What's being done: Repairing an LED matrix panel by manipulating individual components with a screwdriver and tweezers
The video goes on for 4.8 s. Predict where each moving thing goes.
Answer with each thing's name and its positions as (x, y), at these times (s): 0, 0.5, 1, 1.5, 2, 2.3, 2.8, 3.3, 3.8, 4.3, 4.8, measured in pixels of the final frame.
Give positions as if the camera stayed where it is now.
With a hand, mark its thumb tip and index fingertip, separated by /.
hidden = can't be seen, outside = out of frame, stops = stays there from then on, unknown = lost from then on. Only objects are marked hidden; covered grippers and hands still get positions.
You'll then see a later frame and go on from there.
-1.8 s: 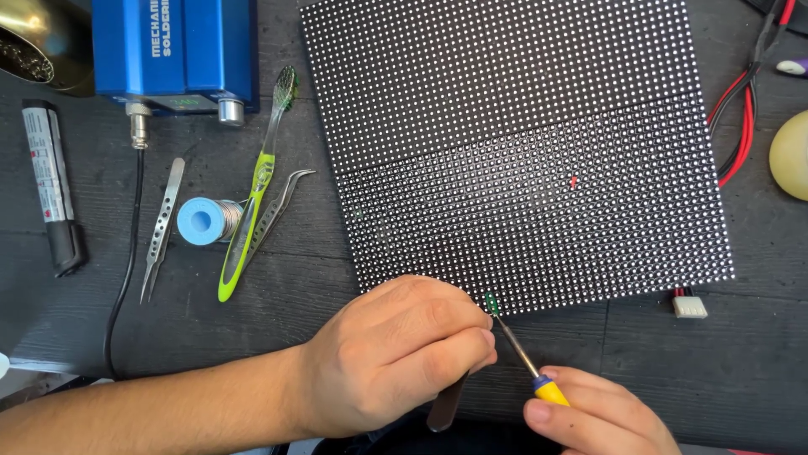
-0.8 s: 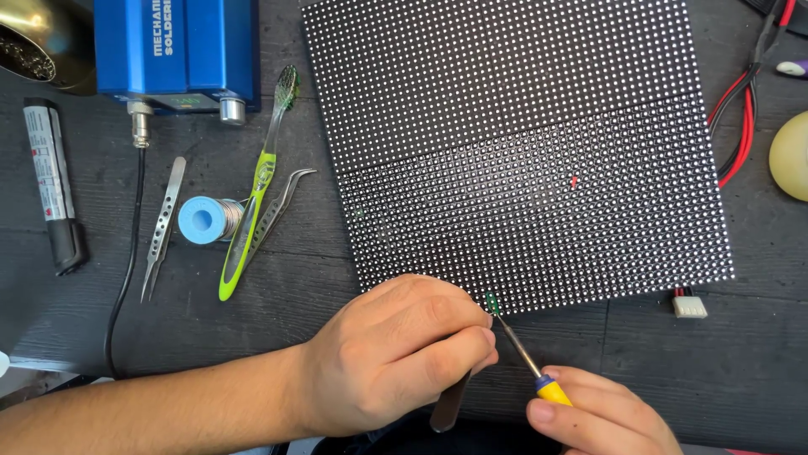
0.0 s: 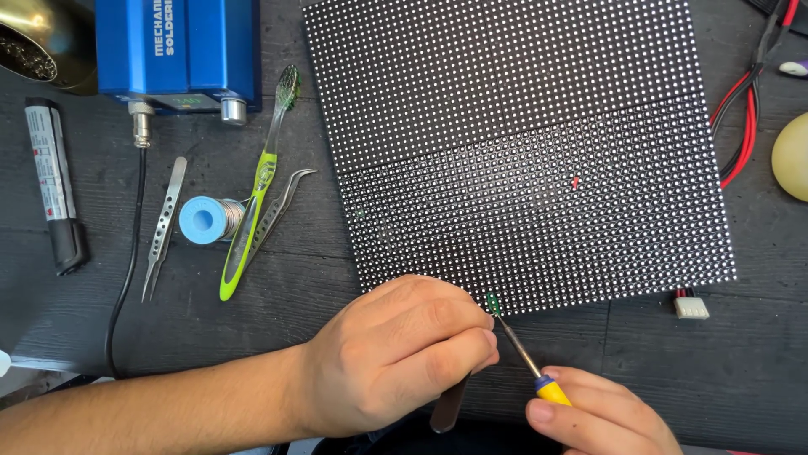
yellow and blue soldering iron: (550, 391) (550, 390) (556, 395) (573, 403) (708, 441) outside outside outside outside outside outside
black tweezers: (453, 393) (454, 394) (454, 394) (445, 394) (376, 363) (347, 416) (341, 410) (314, 439) outside outside outside
LED matrix panel: (516, 134) (516, 134) (516, 134) (516, 134) (516, 134) (516, 134) (520, 170) (517, 174) (534, 140) (540, 121) (540, 121)
left hand: (486, 358)/(489, 342) (484, 359)/(488, 344) (485, 358)/(488, 344) (484, 353)/(483, 339) (469, 366)/(452, 340) (400, 391)/(407, 367) outside/(375, 417) outside outside unknown
right hand: outside/(551, 411) outside/(552, 411) outside/(549, 413) outside/(563, 423) outside/(615, 447) outside outside outside outside outside outside

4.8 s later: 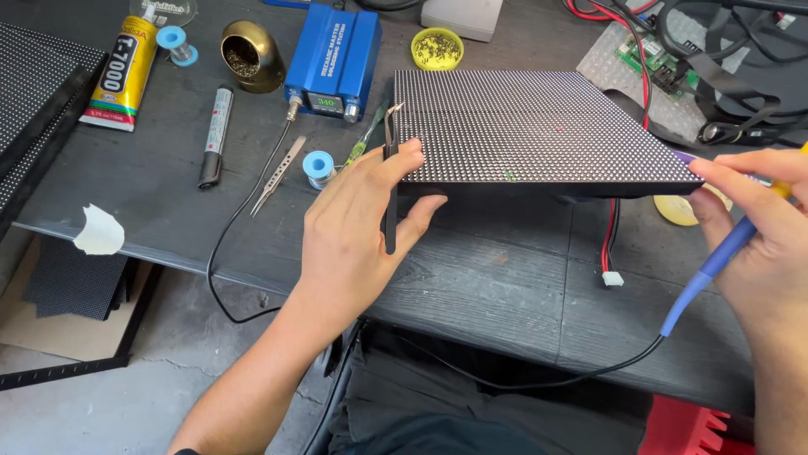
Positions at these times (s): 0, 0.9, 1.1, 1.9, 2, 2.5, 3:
yellow and blue soldering iron: (757, 215) (756, 218) (746, 222) (696, 333) (676, 350) (605, 353) (469, 276)
black tweezers: (390, 181) (390, 182) (388, 193) (511, 320) (527, 337) (579, 333) (593, 253)
LED matrix panel: (518, 121) (516, 124) (514, 131) (500, 157) stops
left hand: (437, 192)/(417, 159) (436, 196)/(418, 163) (430, 218)/(415, 185) (464, 310)/(461, 294) (528, 359)/(514, 360) (566, 344)/(612, 334) (483, 294)/(482, 296)
right hand: (693, 184)/(699, 163) (691, 187)/(698, 167) (679, 209)/(680, 194) (617, 354)/(643, 313) (593, 379)/(633, 336) (542, 375)/(559, 250) (556, 315)/(572, 177)

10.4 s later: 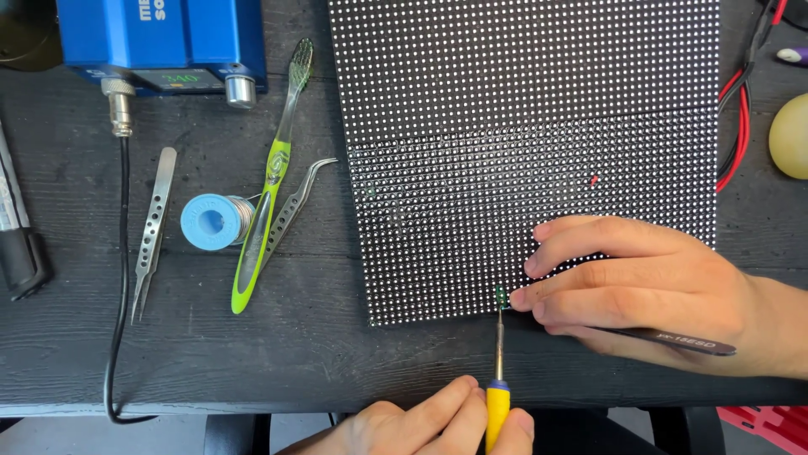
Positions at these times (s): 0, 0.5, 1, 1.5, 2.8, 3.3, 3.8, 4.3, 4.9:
yellow and blue soldering iron: (497, 404) (500, 405) (499, 407) (499, 407) (500, 411) (500, 414) (499, 411) (497, 421) outside
black tweezers: (653, 335) (654, 337) (653, 340) (653, 340) (653, 342) (653, 344) (651, 345) (651, 348) (679, 306)
left hand: (508, 417)/(523, 415) (503, 415)/(526, 417) (507, 416)/(524, 418) (505, 415)/(524, 421) (496, 413)/(523, 420) (493, 410)/(523, 424) (492, 405)/(522, 420) (494, 419)/(519, 433) outside
right hand: (573, 327)/(545, 310) (576, 329)/(543, 311) (572, 334)/(545, 316) (575, 336)/(544, 315) (574, 337)/(545, 316) (568, 340)/(543, 318) (568, 340)/(540, 315) (570, 342)/(539, 322) (611, 355)/(575, 329)

